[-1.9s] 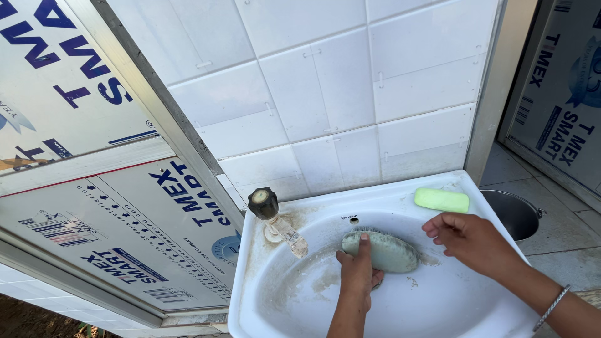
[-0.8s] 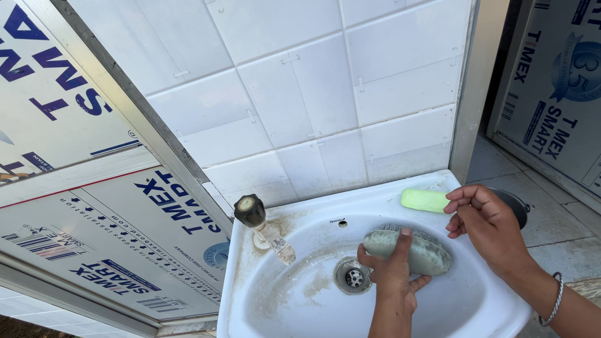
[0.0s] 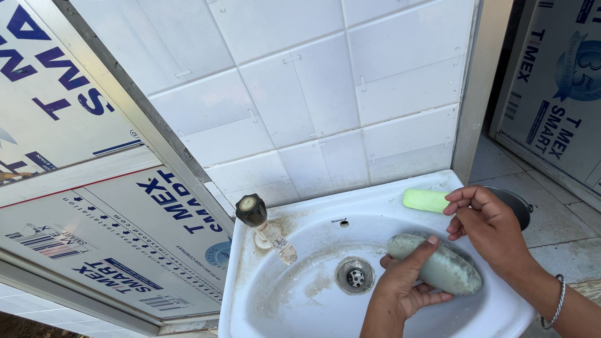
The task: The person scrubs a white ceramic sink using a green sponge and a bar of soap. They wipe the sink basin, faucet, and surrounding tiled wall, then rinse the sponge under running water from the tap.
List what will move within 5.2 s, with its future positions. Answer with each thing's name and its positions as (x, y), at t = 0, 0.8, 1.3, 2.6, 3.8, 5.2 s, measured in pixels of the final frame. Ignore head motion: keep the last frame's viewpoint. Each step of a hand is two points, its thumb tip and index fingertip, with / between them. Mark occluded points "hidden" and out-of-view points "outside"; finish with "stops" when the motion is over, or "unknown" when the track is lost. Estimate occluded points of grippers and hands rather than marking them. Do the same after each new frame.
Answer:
green scrub brush: (435, 264) (412, 253) (417, 261) (387, 245) (425, 269) (375, 253)
left hand: (431, 238)/(395, 253) (412, 231)/(377, 254) (419, 238)/(376, 255) (394, 224)/(365, 244) (426, 252)/(370, 243) (415, 253)/(340, 238)
right hand: (462, 209)/(449, 201) (440, 222)/(429, 222) (446, 219)/(431, 215) stops

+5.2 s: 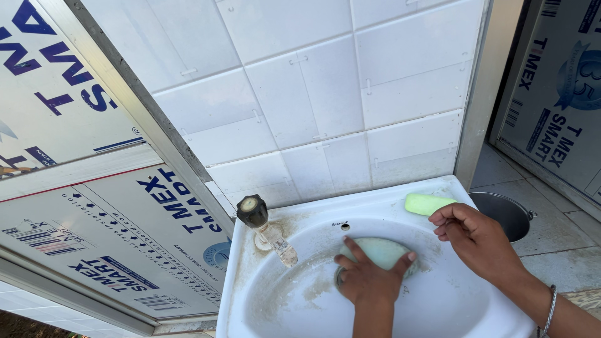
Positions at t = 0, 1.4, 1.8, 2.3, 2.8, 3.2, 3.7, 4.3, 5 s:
green scrub brush: (377, 256) (294, 289) (308, 263) (298, 270) (294, 279) (295, 279) (298, 288) (301, 278) (296, 293)
left hand: (418, 258)/(342, 241) (277, 252)/(271, 243) (269, 248)/(270, 243) (267, 248)/(267, 243) (273, 249)/(269, 241) (285, 251)/(277, 239) (282, 250)/(275, 238) (268, 244)/(270, 238) (266, 246)/(269, 239)
right hand: (450, 224)/(435, 223) (299, 310)/(291, 261) (321, 281)/(320, 239) (304, 283)/(303, 246) (322, 301)/(301, 269) (303, 296)/(301, 250) (302, 304)/(299, 262) (304, 298)/(313, 256) (294, 313)/(299, 272)

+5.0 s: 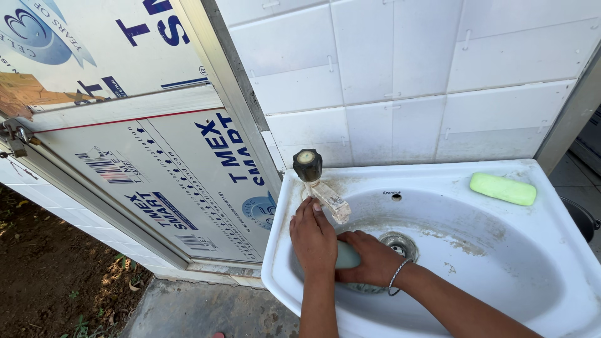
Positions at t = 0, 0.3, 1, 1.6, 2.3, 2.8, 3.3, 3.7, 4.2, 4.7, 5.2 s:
green scrub brush: (348, 257) (359, 240) (414, 282) (378, 277) (413, 258) stops
left hand: (315, 207)/(316, 201) (316, 208)/(317, 202) (315, 209)/(316, 204) (319, 210)/(317, 204) (287, 205)/(277, 200) (337, 162)/(327, 157) (323, 149)/(314, 162) (284, 171)/(293, 178) (330, 210)/(340, 206) (334, 216)/(351, 207) (351, 219)/(359, 217)
right hand: (335, 278)/(341, 240) (347, 257)/(367, 221) (398, 300)/(403, 263) (370, 297)/(359, 253) (348, 253)/(359, 195) (336, 206)/(334, 190) (333, 207)/(335, 192) (374, 202)/(349, 216) (352, 216)/(347, 220) (335, 211)/(330, 217) (367, 241)/(354, 226)

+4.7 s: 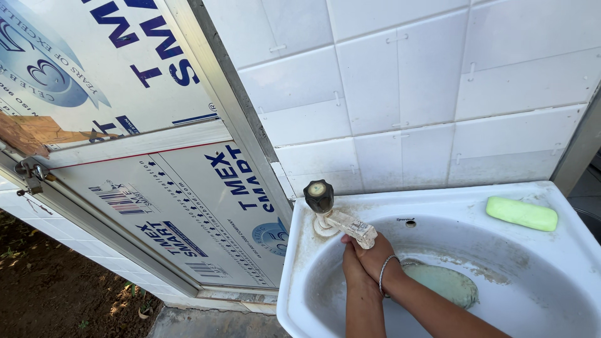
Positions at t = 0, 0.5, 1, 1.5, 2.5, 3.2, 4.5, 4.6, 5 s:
green scrub brush: (435, 284) (435, 284) (437, 278) (436, 273) (436, 283) (435, 281) (499, 302) (523, 297) outside
left hand: (348, 238)/(364, 228) (365, 240)/(373, 238) (396, 223)/(402, 216) (360, 232)/(367, 226) (301, 257)/(304, 263) (362, 227)/(366, 232) (345, 248)/(349, 242) (336, 251)/(340, 244) (508, 251)/(521, 254)
right hand: (349, 234)/(344, 240) (383, 265)/(369, 249) (415, 300)/(414, 259) (411, 296)/(415, 252) (406, 299)/(419, 259) (408, 302)/(418, 257) (459, 333)/(455, 276) (458, 314)/(465, 273) (548, 207)/(551, 218)

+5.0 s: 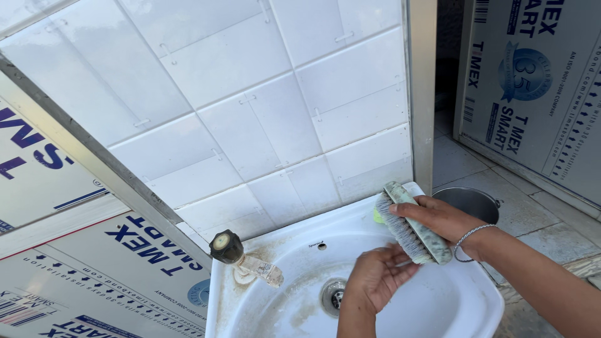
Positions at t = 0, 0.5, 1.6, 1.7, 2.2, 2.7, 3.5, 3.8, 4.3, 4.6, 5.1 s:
green scrub brush: (413, 223) (419, 233) (421, 252) (421, 249) (424, 242) (422, 247) (429, 237) (429, 237) (430, 237) (428, 232) (427, 255)
left hand: (388, 248)/(399, 247) (266, 281)/(269, 275) (266, 282)/(268, 275) (279, 272)/(283, 270) (302, 254)/(311, 252) (267, 288)/(268, 281) (419, 317)/(425, 325) (277, 270)/(285, 268) (283, 265)/(291, 263) (396, 251)/(402, 257) (392, 305)/(392, 302)
right hand: (391, 208)/(409, 211) (396, 216)/(408, 221) (393, 236)/(403, 244) (394, 232)/(400, 240) (395, 221)/(404, 238) (395, 223)/(406, 239) (409, 202)/(411, 230) (407, 202)/(410, 232) (410, 201)/(412, 230) (413, 192)/(407, 223) (397, 233)/(408, 243)

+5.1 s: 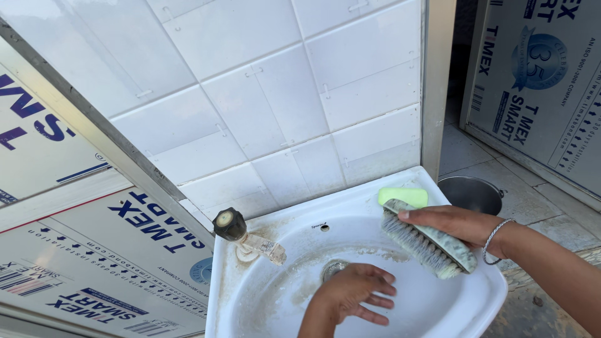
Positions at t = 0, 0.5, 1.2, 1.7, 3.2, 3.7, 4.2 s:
green scrub brush: (428, 238) (387, 259) (383, 259) (385, 266) outside (343, 299) (315, 278)
left hand: (391, 287)/(391, 284) (268, 247)/(272, 239) (389, 265)/(386, 270) (314, 332)/outside (222, 283)/(238, 280) (220, 288)/(230, 282) (219, 289)/(231, 281)
right hand: (399, 214)/(410, 227) (368, 282)/(384, 245) (376, 279)/(381, 245) (368, 291)/(378, 252) outside/(313, 337) (349, 329)/(320, 286) (276, 234)/(277, 244)

